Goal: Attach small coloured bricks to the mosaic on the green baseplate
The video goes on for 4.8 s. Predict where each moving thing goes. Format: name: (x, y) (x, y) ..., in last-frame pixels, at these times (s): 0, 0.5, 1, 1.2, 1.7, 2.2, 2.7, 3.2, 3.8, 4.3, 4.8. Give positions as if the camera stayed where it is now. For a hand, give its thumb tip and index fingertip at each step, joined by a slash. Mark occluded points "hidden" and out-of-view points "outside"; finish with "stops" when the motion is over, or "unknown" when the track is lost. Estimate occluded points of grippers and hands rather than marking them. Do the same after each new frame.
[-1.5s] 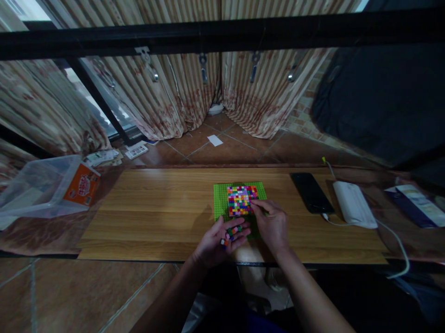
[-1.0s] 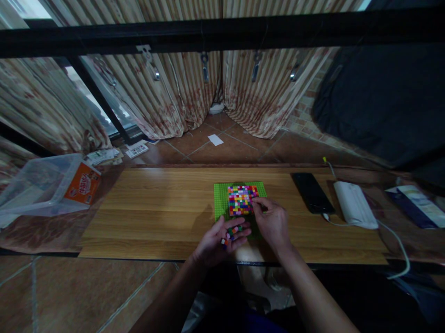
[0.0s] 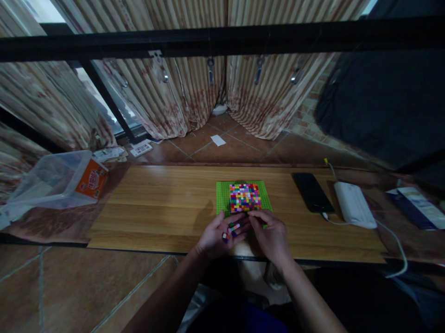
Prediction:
small pale brick: hidden hidden (248, 218) (258, 207) (254, 201) (255, 200) (257, 199) hidden hidden hidden hidden
small light-coloured brick: hidden hidden hidden hidden hidden hidden hidden hidden hidden (243, 225) (258, 211)
left hand: (224, 211)/(244, 215) (224, 211)/(244, 214) (226, 213)/(245, 216) (227, 213)/(245, 216) (228, 213)/(245, 217) (228, 213)/(245, 217) (228, 213)/(246, 217) (226, 213)/(245, 217) (226, 212)/(244, 214) (241, 223)/(243, 232) (239, 223)/(241, 230)
right hand: (252, 217)/(247, 215) (244, 228)/(239, 224) (252, 222)/(248, 218) (262, 210)/(257, 207) (258, 202)/(254, 200) (258, 200)/(254, 200) (258, 199)/(256, 199) (259, 199)/(259, 198) (241, 229)/(234, 227) (247, 225)/(244, 229) (260, 214)/(256, 213)

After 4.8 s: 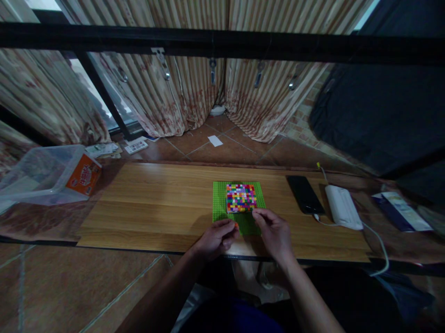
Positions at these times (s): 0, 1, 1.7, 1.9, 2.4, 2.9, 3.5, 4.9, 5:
small light-coloured brick: (253, 211) (257, 199) (254, 200) (253, 201) hidden hidden hidden hidden hidden
small orange brick: (236, 227) (236, 226) (237, 225) (236, 225) (237, 227) (238, 225) (258, 202) stops
right hand: (255, 214)/(252, 213) (257, 200)/(256, 198) (254, 200)/(256, 199) (253, 200)/(256, 198) (255, 202)/(257, 201) (242, 228)/(236, 226) (261, 203)/(257, 202) (256, 198)/(255, 199) (255, 197)/(254, 199)

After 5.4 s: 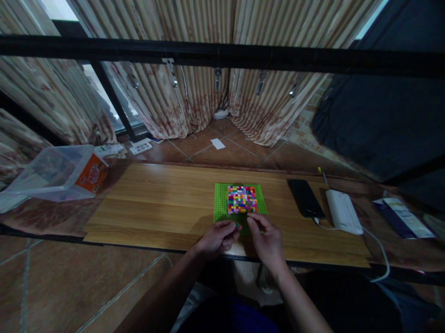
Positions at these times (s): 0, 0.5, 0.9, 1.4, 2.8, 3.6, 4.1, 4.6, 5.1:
handful of small coloured bricks: hidden hidden hidden hidden (214, 235) (224, 234) (223, 236) (229, 244) (227, 247)
small teal brick: (238, 226) (235, 222) (230, 207) (229, 203) hidden hidden hidden hidden hidden
left hand: (237, 223)/(239, 230) (234, 222)/(236, 232) (222, 214)/(226, 213) (229, 212)/(229, 204) (214, 227)/(218, 219) (223, 231)/(226, 218) (222, 221)/(231, 219) (232, 233)/(238, 227) (229, 227)/(235, 229)
right hand: (251, 219)/(247, 216) (241, 224)/(235, 222) (233, 207)/(231, 207) (233, 204)/(230, 205) unknown

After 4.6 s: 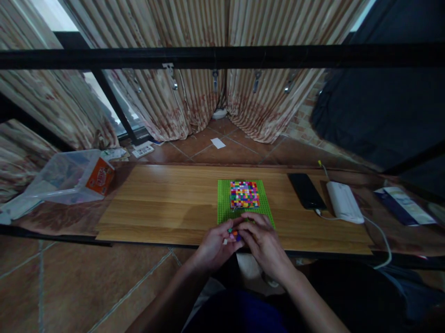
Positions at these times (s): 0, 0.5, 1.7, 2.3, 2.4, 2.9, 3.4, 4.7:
small purple brick: hidden hidden (229, 218) (221, 217) (221, 217) (222, 218) (223, 216) (238, 199)
left hand: (236, 226)/(241, 220) (233, 221)/(239, 222) (228, 216)/(230, 221) (221, 214)/(222, 219) (221, 215)/(222, 219) (221, 215)/(223, 220) (222, 212)/(224, 220) (223, 215)/(230, 221)
right hand: (243, 232)/(235, 231) (238, 235)/(231, 235) (244, 207)/(239, 204) (236, 199)/(235, 200) (237, 199)/(236, 200) (238, 204)/(235, 201) (234, 213)/(229, 207) (239, 199)/(236, 199)

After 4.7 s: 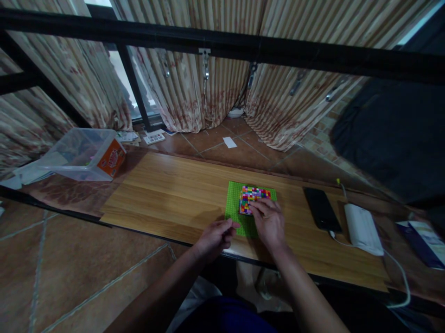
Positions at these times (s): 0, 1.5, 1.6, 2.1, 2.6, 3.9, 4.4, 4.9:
small dark-coloured brick: hidden hidden hidden hidden (234, 229) (254, 206) stops
left hand: (233, 220)/(238, 227) (232, 220)/(238, 227) (229, 217)/(236, 225) (215, 210)/(234, 216) (216, 212)/(236, 216) (228, 223)/(235, 227) stops
right hand: (252, 206)/(248, 204) (253, 202)/(253, 198) (253, 202)/(253, 198) (231, 234)/(228, 232) (239, 231)/(235, 226) (256, 205)/(252, 203) stops

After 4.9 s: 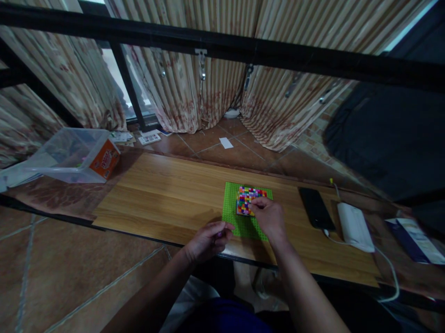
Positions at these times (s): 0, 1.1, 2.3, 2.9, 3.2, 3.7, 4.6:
small magenta brick: hidden (225, 237) (255, 209) (252, 206) stops
left hand: (225, 224)/(232, 228) (218, 214)/(235, 220) (220, 217)/(237, 220) stops
right hand: (250, 204)/(249, 204) (230, 238)/(225, 235) (256, 210)/(254, 210) (254, 207)/(252, 206) (254, 208)/(253, 209) stops

